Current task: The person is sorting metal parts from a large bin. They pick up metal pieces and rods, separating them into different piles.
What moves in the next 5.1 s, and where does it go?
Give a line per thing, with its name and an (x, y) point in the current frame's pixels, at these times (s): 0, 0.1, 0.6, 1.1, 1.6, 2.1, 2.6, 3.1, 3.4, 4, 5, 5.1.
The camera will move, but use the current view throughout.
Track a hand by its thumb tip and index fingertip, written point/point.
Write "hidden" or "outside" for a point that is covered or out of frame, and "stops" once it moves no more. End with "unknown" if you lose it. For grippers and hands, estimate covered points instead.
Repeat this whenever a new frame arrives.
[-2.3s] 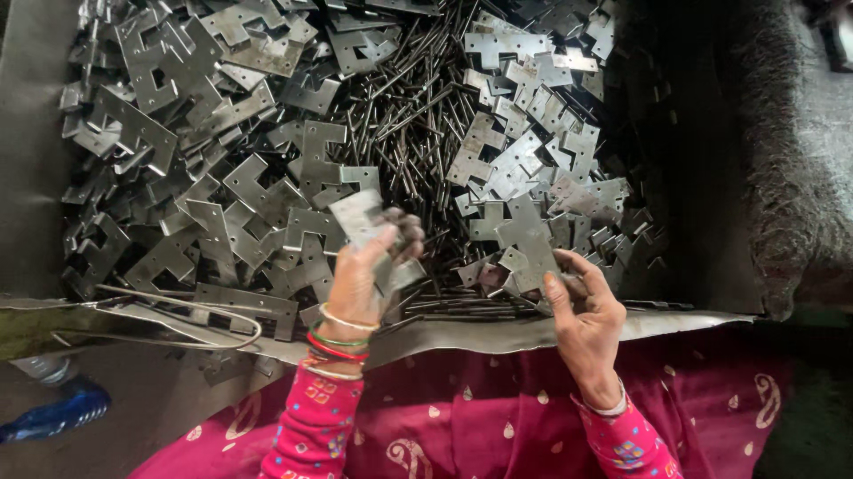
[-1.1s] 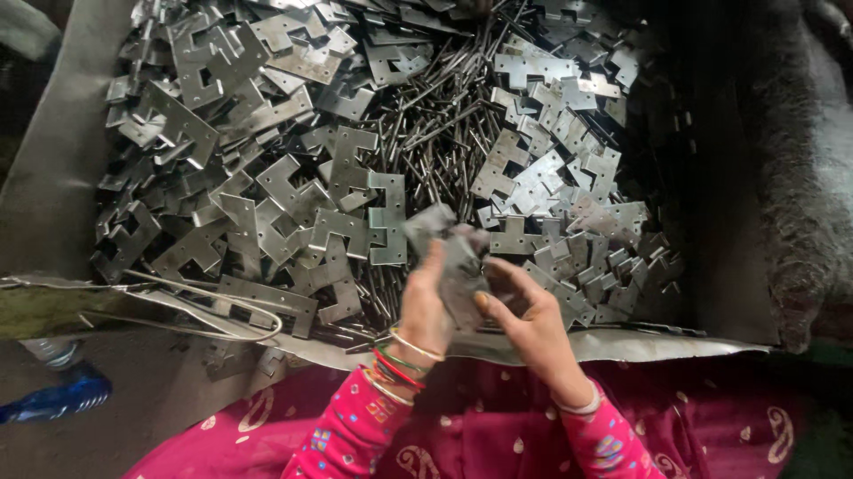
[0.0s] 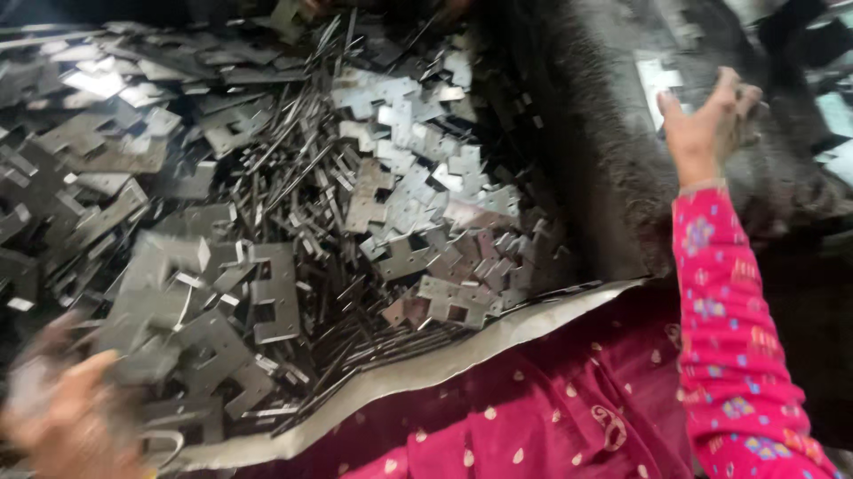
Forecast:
large notched steel hinge leaf: (149, 293) (143, 281) (246, 329) (327, 306) (314, 311) (208, 350) (291, 332) (358, 327) (387, 305) (654, 98) (643, 126) (643, 126)
small notched steel hinge leaf: (457, 301) (457, 301) (438, 276) (434, 297) (434, 265) (409, 290) (317, 338) (372, 333) (396, 314) (651, 106) (644, 131) (644, 131)
large notched steel hinge leaf: (275, 293) (275, 293) (275, 293) (275, 293) (275, 293) (275, 293) (275, 293) (275, 293) (275, 293) (261, 288) (218, 292) (165, 296)
small notched steel hinge leaf: (368, 194) (368, 194) (368, 194) (368, 194) (368, 194) (368, 194) (368, 194) (368, 194) (368, 194) (368, 194) (358, 175) (357, 178)
left hand: (135, 375)/(119, 349) (205, 344)/(190, 332) (274, 328)/(295, 316) (334, 324)/(320, 307) (327, 320)/(315, 308) (226, 302)/(236, 286) (280, 300)/(314, 279) (292, 306)/(264, 318) (302, 331)/(253, 329) (287, 319)/(252, 329) (206, 317)/(198, 308) (137, 317)/(153, 300)
right hand: (665, 101)/(717, 74) (617, 118)/(655, 95) (435, 305)/(454, 282) (448, 298)/(455, 282) (435, 297)/(449, 269) (426, 298)/(431, 262) (374, 315)/(373, 288) (394, 332)/(387, 306) (414, 315)/(410, 288) (665, 97)/(681, 85) (329, 233)/(355, 191) (329, 235)/(353, 208)

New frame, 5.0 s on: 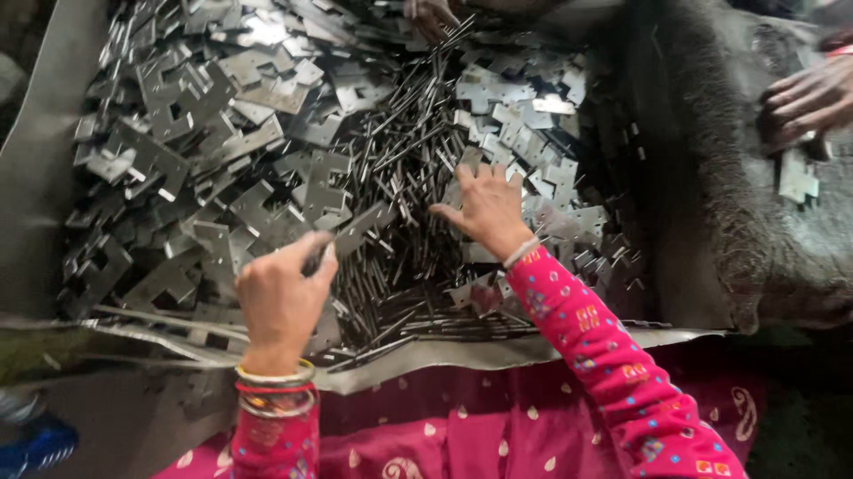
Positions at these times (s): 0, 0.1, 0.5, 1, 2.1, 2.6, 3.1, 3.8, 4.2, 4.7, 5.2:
large notched steel hinge leaf: (355, 232) (320, 222) (234, 235) (345, 222) (412, 257) (415, 263) (605, 173) (810, 147) hidden hidden hidden
small notched steel hinge leaf: (471, 165) (469, 167) (496, 222) (486, 271) (466, 243) (431, 280) (605, 184) (809, 154) hidden hidden hidden
large notched steel hinge leaf: (312, 303) (312, 303) (312, 303) (312, 303) (312, 303) (312, 303) (328, 285) (357, 252) (361, 264) (411, 303) (360, 287)
small notched steel hinge leaf: hidden hidden hidden hidden hidden hidden hidden hidden (478, 282) (477, 245) (493, 251)
left hand: (332, 252)/(326, 242) (289, 235)/(299, 225) (234, 235)/(239, 199) (348, 249)/(338, 232) (410, 243)/(429, 241) (421, 248)/(451, 254) (349, 278)/(289, 259) (326, 222)/(366, 221) (374, 261)/(385, 267) (391, 315)/(391, 313) (371, 267)/(386, 265)
right hand: (436, 210)/(468, 177) (436, 212)/(463, 193) (534, 229)/(526, 210) (514, 290)/(513, 266) (473, 273)/(479, 255) (451, 291)/(451, 270) (612, 210)/(619, 195) (653, 188)/(668, 176) (484, 283)/(469, 238) (493, 248)/(505, 235) (529, 266)/(521, 264)

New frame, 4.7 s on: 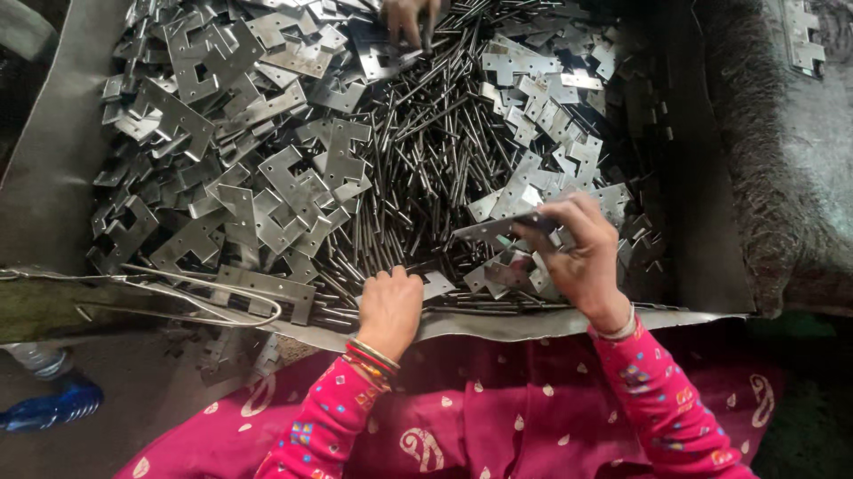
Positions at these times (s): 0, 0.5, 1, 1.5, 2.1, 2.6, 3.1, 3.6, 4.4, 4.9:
large notched steel hinge leaf: (429, 285) (384, 263) (398, 271) (450, 282) (455, 273) (559, 234) (852, 149) outside hidden hidden
small notched steel hinge leaf: (507, 228) (520, 235) (408, 288) (452, 294) (457, 286) (559, 245) (845, 157) outside hidden hidden
large notched steel hinge leaf: hidden hidden hidden hidden hidden hidden (281, 197) (312, 193) (244, 225) (199, 226)
small notched steel hinge leaf: (513, 190) (513, 190) (513, 190) (513, 190) (513, 190) (513, 190) (513, 190) (516, 190) (436, 272) (448, 266)
left hand: (407, 296)/(407, 294) (393, 245)/(408, 244) (398, 241)/(425, 231) (352, 230)/(306, 216) (379, 264)/(366, 241) (276, 225)/(249, 227) (258, 204)/(267, 188) (291, 206)/(294, 173) (316, 234)/(291, 220) (226, 194)/(237, 192)
right hand: (518, 234)/(532, 222) (553, 255)/(545, 253) (443, 335)/(452, 295) (475, 297)/(471, 274) (472, 292)/(469, 271) (564, 255)/(562, 236) outside (513, 238)/(527, 197) (464, 281)/(459, 249) (468, 282)/(476, 265)

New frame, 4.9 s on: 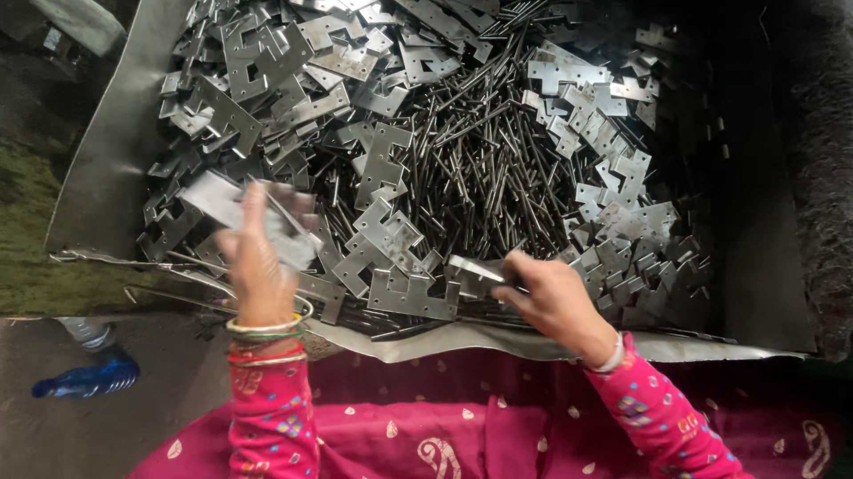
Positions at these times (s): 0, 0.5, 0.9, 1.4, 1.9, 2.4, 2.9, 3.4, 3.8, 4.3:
large notched steel hinge leaf: (251, 220) (427, 249) (457, 262) (562, 231) outside outside hidden hidden hidden hidden
small notched steel hinge leaf: (480, 271) (437, 269) (464, 293) (558, 246) outside outside hidden hidden hidden hidden
large notched steel hinge leaf: hidden hidden hidden (382, 207) (267, 235) (332, 205) (323, 194) (262, 213) (406, 223) (468, 249)
small notched steel hinge leaf: hidden hidden hidden hidden hidden hidden (495, 250) (499, 258) (413, 233) (475, 263)
left hand: (274, 190)/(283, 189) (399, 216)/(446, 217) (451, 231)/(476, 233) (398, 222)/(384, 214) (215, 193)/(231, 185) (325, 196)/(343, 187) (339, 213)/(318, 202) (269, 184)/(284, 185) (371, 194)/(424, 195) (404, 199)/(397, 192)
right hand: (499, 289)/(509, 272) (453, 301)/(461, 274) (481, 296)/(476, 270) (576, 264)/(577, 239) outside (507, 294)/(518, 257) (518, 273)/(530, 269) (537, 269)/(528, 265) (434, 295)/(438, 263) (495, 279)/(492, 254)

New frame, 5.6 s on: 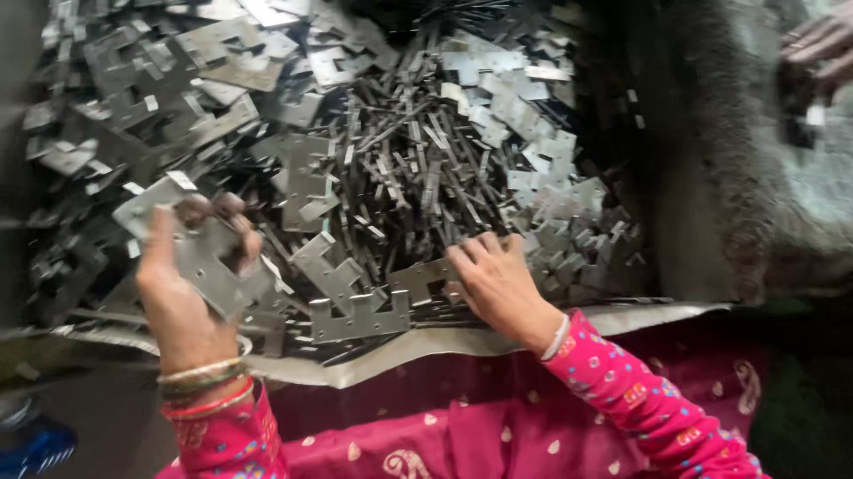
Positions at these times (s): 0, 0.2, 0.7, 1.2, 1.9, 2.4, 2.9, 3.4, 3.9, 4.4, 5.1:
large notched steel hinge leaf: (191, 246) (148, 258) (271, 243) (213, 260) (402, 266) (572, 169) (833, 112) (800, 118) (800, 118) hidden hidden
small notched steel hinge leaf: (429, 279) (428, 282) (447, 272) (453, 257) (420, 296) (570, 185) (830, 121) (798, 126) (798, 126) hidden hidden
large notched steel hinge leaf: (360, 319) (360, 319) (360, 319) (360, 319) hidden hidden (342, 218) (266, 217) (436, 277) (401, 245) (420, 268)
small notched steel hinge leaf: hidden hidden hidden hidden hidden hidden hidden (474, 282) (531, 248) (513, 257) (473, 223)
left hand: (154, 207)/(201, 203) (144, 218)/(178, 227) (288, 262)/(263, 264) (216, 219)/(230, 216) (401, 233)/(427, 234) (393, 314)/(391, 295) (297, 224)/(292, 193) (284, 230)/(295, 204) (418, 282)/(431, 273) (421, 270)/(415, 253) (420, 240)/(439, 229)
right hand: (450, 285)/(452, 253) (455, 287)/(456, 274) (456, 296)/(458, 285) (472, 263)/(465, 260) (433, 293)/(426, 266) (588, 207)/(588, 182) (834, 119)/outside (497, 289)/(481, 267) (532, 252)/(555, 229) (525, 291)/(521, 246) (480, 258)/(483, 243)

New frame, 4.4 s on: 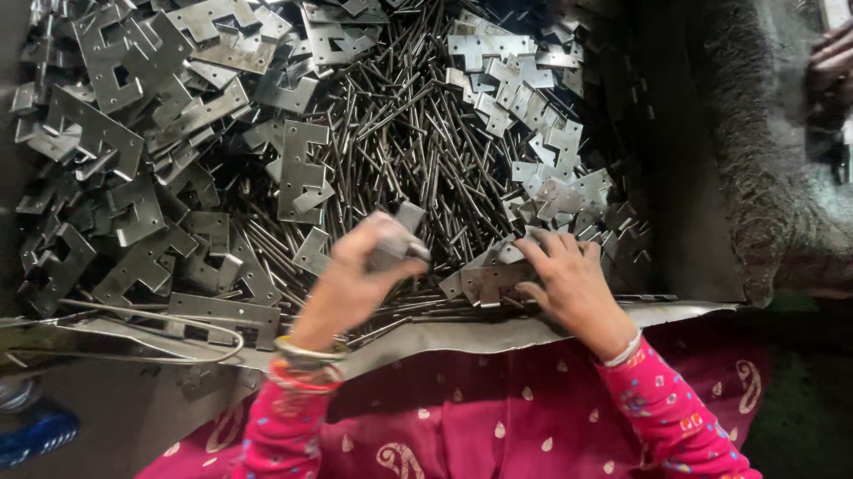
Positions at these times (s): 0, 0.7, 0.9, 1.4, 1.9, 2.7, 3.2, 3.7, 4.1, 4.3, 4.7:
large notched steel hinge leaf: (397, 239) (417, 263) (411, 263) (466, 266) (851, 77) (843, 110) hidden hidden hidden hidden hidden
small notched steel hinge leaf: (513, 253) (475, 219) (426, 279) (472, 280) (843, 89) (843, 119) hidden hidden hidden hidden hidden
large notched steel hinge leaf: (315, 253) (315, 253) (315, 253) (315, 253) (381, 241) (199, 220) (405, 259) (278, 201) (402, 251) (398, 255) (450, 259)
small notched steel hinge leaf: hidden hidden hidden hidden (486, 273) (474, 268) (524, 223) (500, 230) (425, 229) (410, 269) (457, 273)
left hand: (417, 265)/(412, 247) (417, 232)/(437, 221) (383, 224)/(428, 220) (357, 242)/(313, 235) (385, 253)/(365, 243) (182, 203)/(190, 182) (397, 276)/(393, 269) (324, 212)/(319, 207) (380, 209)/(430, 210) (382, 214)/(425, 208) (364, 202)/(336, 186)
right hand: (523, 287)/(521, 241) (480, 254)/(484, 239) (445, 293)/(451, 268) (490, 289)/(484, 263) (839, 102)/outside (478, 280)/(468, 259) (513, 232)/(524, 219) (501, 246)/(509, 235) (436, 246)/(440, 227) (449, 255)/(452, 234) (474, 279)/(467, 259)

